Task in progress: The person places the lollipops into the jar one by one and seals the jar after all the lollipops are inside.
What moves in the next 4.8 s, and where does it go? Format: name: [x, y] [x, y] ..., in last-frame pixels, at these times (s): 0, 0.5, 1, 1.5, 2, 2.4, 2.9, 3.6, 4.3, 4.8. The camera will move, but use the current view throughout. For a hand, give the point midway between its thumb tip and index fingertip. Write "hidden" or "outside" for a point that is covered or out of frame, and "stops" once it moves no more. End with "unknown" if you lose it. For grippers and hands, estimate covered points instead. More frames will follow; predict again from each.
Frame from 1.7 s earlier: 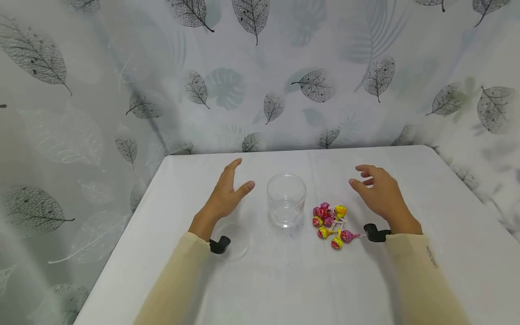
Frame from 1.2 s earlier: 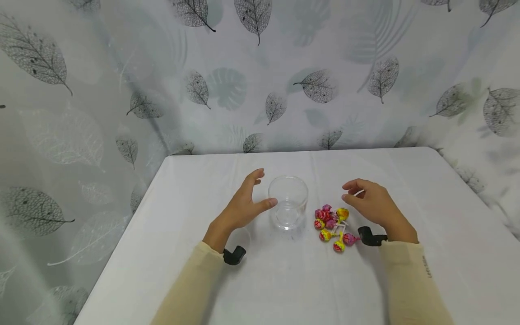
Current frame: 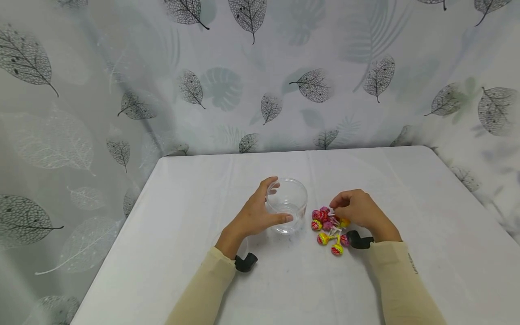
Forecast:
pink and red lollipop: [317, 215] [316, 215] [321, 214] [321, 195] [319, 186] [314, 186] [310, 184] [296, 186] [284, 197] [275, 214]
right hand: [335, 211] [333, 217] [334, 209] [337, 191] [341, 184] [336, 182] [333, 180] [318, 181] [302, 190] [316, 181]

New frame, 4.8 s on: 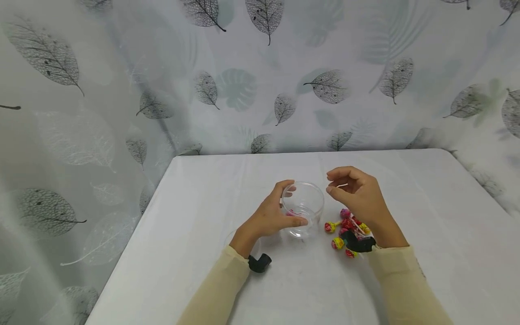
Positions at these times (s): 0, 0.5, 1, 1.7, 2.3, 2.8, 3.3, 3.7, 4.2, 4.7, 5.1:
red lollipop: [358, 220] [358, 220] [358, 220] [359, 221] [357, 218] [357, 210] [363, 200] [363, 194] [364, 188] [364, 184] [364, 181]
right hand: [331, 182] [345, 182] [350, 202] [357, 218] [357, 223] [358, 214] [362, 201] [363, 193] [364, 187] [365, 181] [365, 178]

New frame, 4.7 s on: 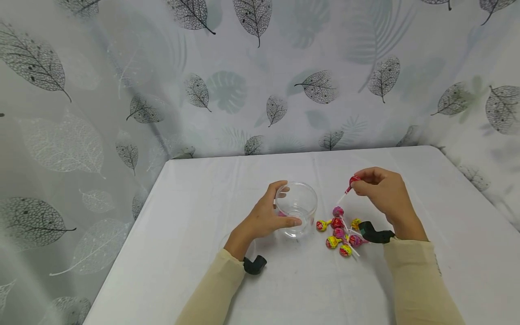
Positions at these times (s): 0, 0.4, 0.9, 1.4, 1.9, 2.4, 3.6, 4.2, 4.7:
red lollipop: [354, 182] [354, 180] [351, 178] [344, 177] [337, 179] [327, 182] [296, 214] stops
right hand: [356, 180] [356, 177] [354, 175] [347, 176] [339, 177] [330, 180] [318, 183] [337, 182] [355, 192]

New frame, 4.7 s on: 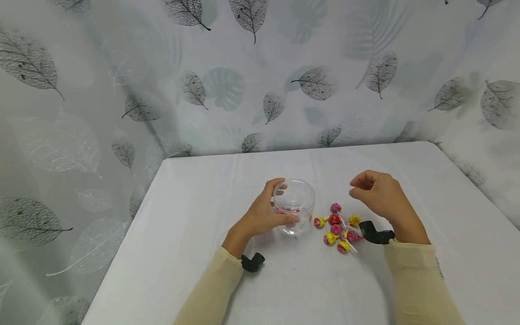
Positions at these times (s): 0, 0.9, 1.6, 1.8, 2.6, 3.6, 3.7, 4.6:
yellow lollipop: [354, 221] [355, 220] [349, 203] [346, 199] [339, 190] [333, 185] [332, 185] [312, 190]
right hand: [352, 189] [366, 212] [367, 194] [367, 191] [362, 181] [357, 177] [356, 177] [336, 183]

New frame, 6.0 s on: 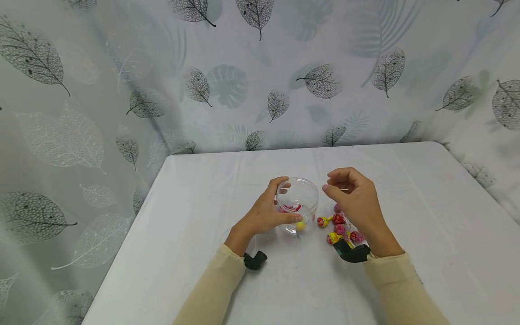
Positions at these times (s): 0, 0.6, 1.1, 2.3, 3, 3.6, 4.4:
pink lollipop: [338, 209] [338, 209] [339, 209] [337, 206] [335, 196] [335, 192] [333, 187]
right hand: [329, 181] [343, 187] [341, 203] [342, 204] [344, 194] [343, 190] [342, 185]

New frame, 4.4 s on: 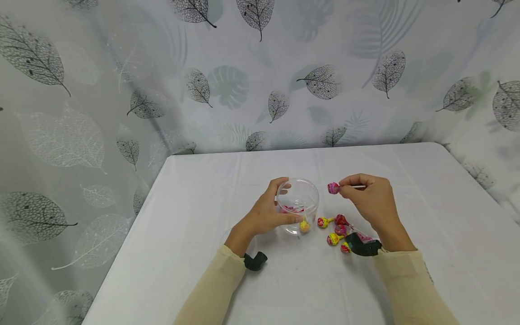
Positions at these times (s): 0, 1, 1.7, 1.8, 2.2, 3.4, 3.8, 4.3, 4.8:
pink lollipop: [333, 188] [324, 187] [310, 192] [308, 193] [296, 226] stops
right hand: [343, 186] [333, 186] [319, 191] [316, 192] [318, 185] [344, 212] [346, 221] [347, 217] [349, 214]

